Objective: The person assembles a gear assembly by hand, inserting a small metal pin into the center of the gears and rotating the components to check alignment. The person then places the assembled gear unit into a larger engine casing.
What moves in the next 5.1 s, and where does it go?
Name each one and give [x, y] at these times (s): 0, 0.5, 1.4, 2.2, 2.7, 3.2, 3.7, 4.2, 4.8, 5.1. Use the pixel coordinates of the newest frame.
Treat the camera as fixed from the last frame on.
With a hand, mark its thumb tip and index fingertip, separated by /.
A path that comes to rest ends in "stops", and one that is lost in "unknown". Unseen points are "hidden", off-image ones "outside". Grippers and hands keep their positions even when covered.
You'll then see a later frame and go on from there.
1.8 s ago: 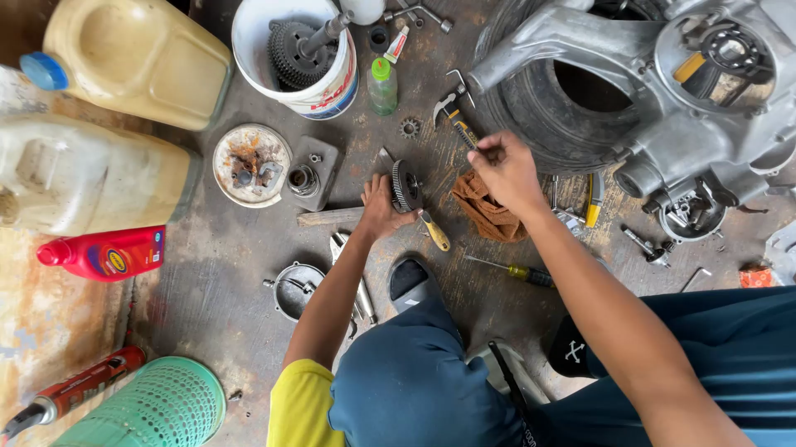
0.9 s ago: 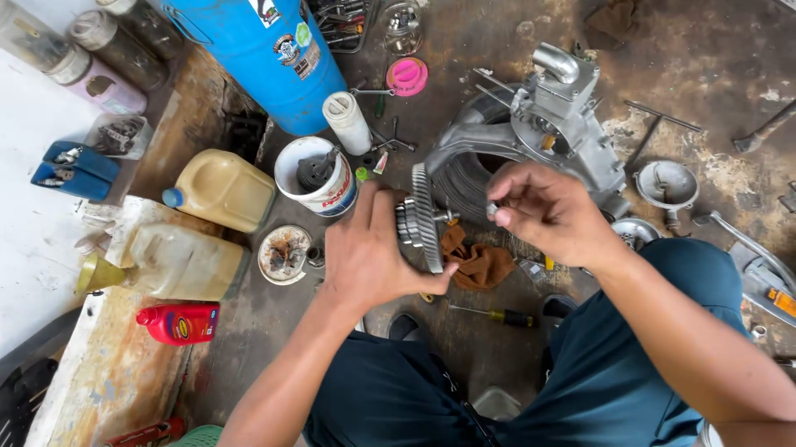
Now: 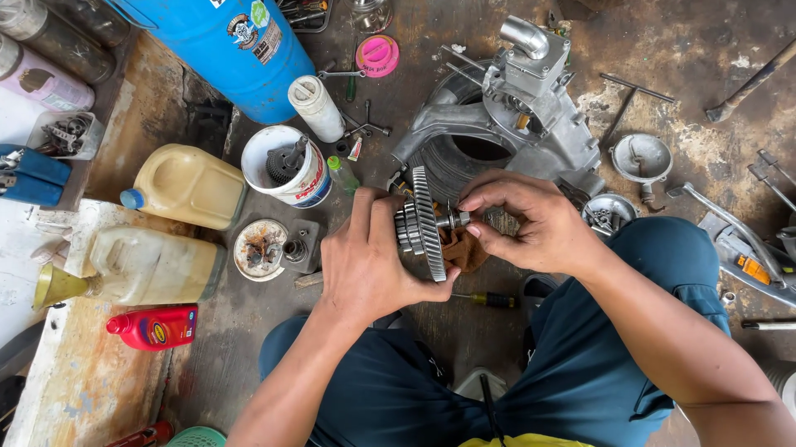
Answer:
right hand: [475, 222]/[467, 206] [469, 227]/[467, 211] [471, 240]/[469, 208] [468, 232]/[462, 217] [473, 231]/[466, 219] [468, 235]/[467, 219] [473, 246]/[473, 218] [473, 233]/[469, 220] [475, 244]/[472, 221] [472, 233]/[473, 223]

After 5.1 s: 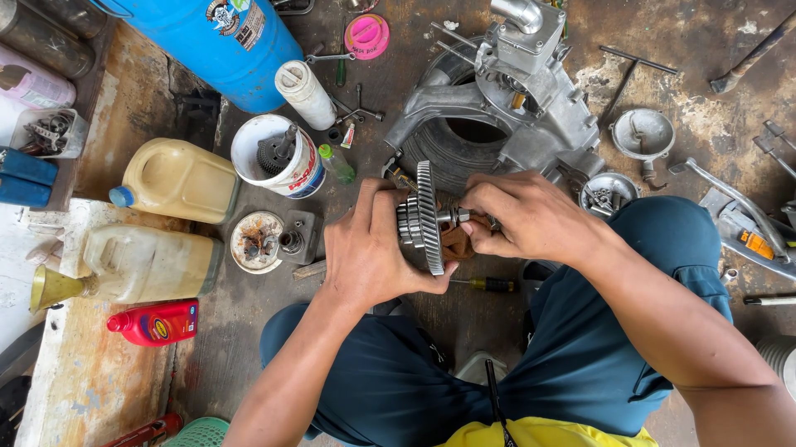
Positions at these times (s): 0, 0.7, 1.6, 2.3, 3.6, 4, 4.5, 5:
small metal nut: [463, 215] [466, 220] [463, 217] [457, 207] [459, 222] [461, 244] [466, 222] [464, 197]
left hand: [445, 269]/[403, 198] [451, 267]/[407, 199] [447, 272]/[405, 206] [444, 259]/[408, 204] [442, 276]/[412, 199] [436, 293]/[423, 201] [449, 276]/[410, 197] [462, 249]/[402, 194]
right hand: [468, 219]/[469, 208] [470, 233]/[468, 206] [469, 222]/[461, 206] [469, 211]/[461, 202] [471, 230]/[462, 193] [462, 247]/[451, 232] [472, 231]/[469, 211] [475, 203]/[468, 191]

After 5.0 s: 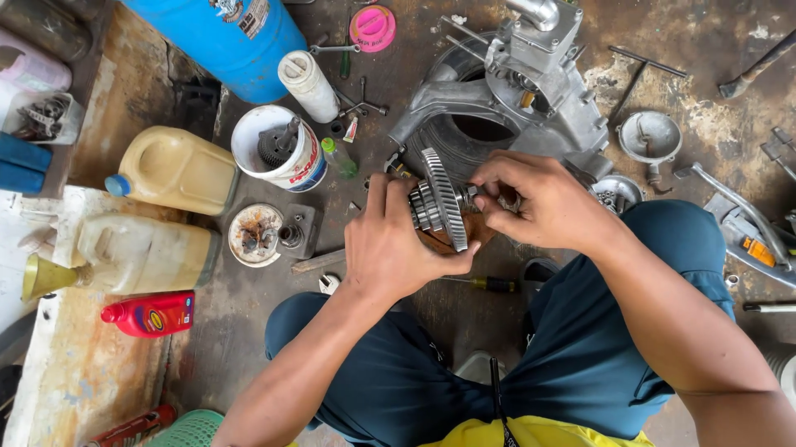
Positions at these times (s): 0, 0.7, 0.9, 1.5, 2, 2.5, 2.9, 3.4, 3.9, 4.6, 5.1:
steel gear cluster with shaft: [440, 201] [433, 199] [432, 198] [433, 200] [435, 201] [440, 207] [450, 211] [459, 217] [456, 212] [450, 209] [447, 206]
small metal nut: [473, 194] [469, 193] [469, 189] [470, 193] [473, 193] [480, 198] [493, 201] [500, 208] [494, 204] stops
left hand: [469, 246]/[408, 190] [469, 245]/[410, 190] [465, 245]/[410, 191] [464, 248]/[410, 191] [464, 253]/[410, 193] [469, 261]/[414, 186] [481, 259]/[398, 195] [465, 275]/[423, 240] [459, 270]/[420, 237] [460, 253]/[406, 230] [459, 252]/[403, 226]
right hand: [483, 200]/[476, 187] [482, 188]/[474, 186] [479, 191]/[472, 184] [481, 198]/[476, 183] [486, 194]/[478, 188] [490, 209]/[485, 194] [503, 215]/[497, 192] [507, 221]/[504, 202] [500, 217]/[499, 195] [507, 200]/[497, 188] [503, 209]/[494, 185]

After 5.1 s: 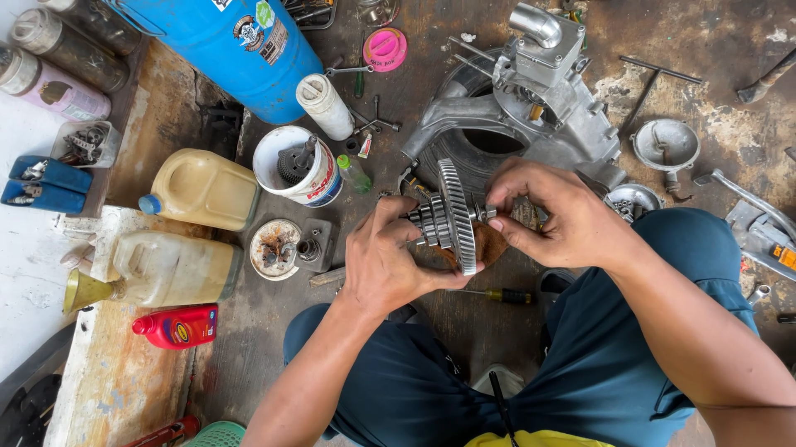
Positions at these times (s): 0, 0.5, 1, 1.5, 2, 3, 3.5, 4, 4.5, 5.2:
steel gear cluster with shaft: [450, 217] [445, 218] [434, 218] [433, 217] [433, 216] [403, 203] [399, 188] [445, 140] [464, 150] [470, 149]
small metal nut: [491, 212] [487, 211] [514, 190] [514, 182] [507, 199] hidden hidden [461, 278] stops
left hand: [463, 263]/[407, 236] [460, 263]/[400, 237] [453, 263]/[390, 233] [453, 259]/[389, 230] [451, 260]/[389, 226] [426, 232]/[363, 206] [428, 231]/[352, 194] [463, 176]/[411, 155] [468, 167]/[435, 166] [481, 186]/[437, 154]
right hand: [503, 220]/[494, 197] [497, 220]/[490, 204] [511, 206]/[503, 182] [513, 195]/[506, 175] [506, 215]/[507, 190] [424, 264]/[430, 252] [461, 209]/[462, 207] [457, 182]/[481, 155] [474, 164]/[490, 153] [488, 153]/[503, 141]

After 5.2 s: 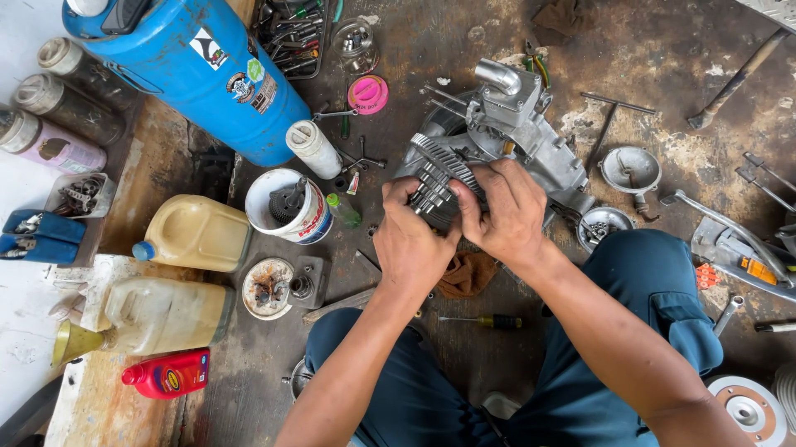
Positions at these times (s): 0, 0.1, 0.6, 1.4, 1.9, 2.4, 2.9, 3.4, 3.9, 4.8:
steel gear cluster with shaft: [440, 179] [443, 178] [453, 175] [447, 186] [450, 191] [446, 190] [445, 190] [443, 190] [439, 186] [438, 186]
left hand: [454, 211]/[411, 184] [453, 214]/[409, 187] [378, 190]/[378, 170] [414, 191]/[403, 182] [419, 198]/[407, 187] [417, 197]/[406, 186] [417, 196]/[403, 185] [417, 196]/[403, 186] [405, 191]/[398, 183] [405, 189]/[396, 183]
right hand: [455, 182]/[468, 170] [461, 180]/[472, 168] [483, 163]/[483, 160] [477, 168]/[472, 169] [480, 172]/[474, 172] [475, 171]/[469, 170] [476, 172]/[469, 173] [475, 172]/[468, 174] stops

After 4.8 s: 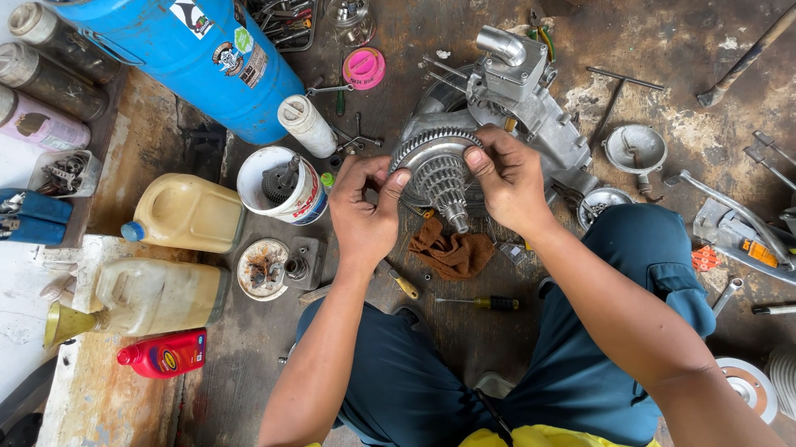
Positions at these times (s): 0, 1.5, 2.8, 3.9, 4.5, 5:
steel gear cluster with shaft: [439, 166] [416, 177] [422, 191] [433, 196] stops
left hand: [404, 169]/[396, 163] [383, 167]/[378, 160] [404, 227]/[421, 172] [430, 218]/[439, 214] [428, 209]/[441, 217] [413, 197]/[434, 198]
right hand: [472, 151]/[466, 158] [447, 170]/[447, 171] [444, 229]/[458, 165] [429, 232]/[425, 158] [428, 234]/[422, 157] [452, 190]/[442, 155]

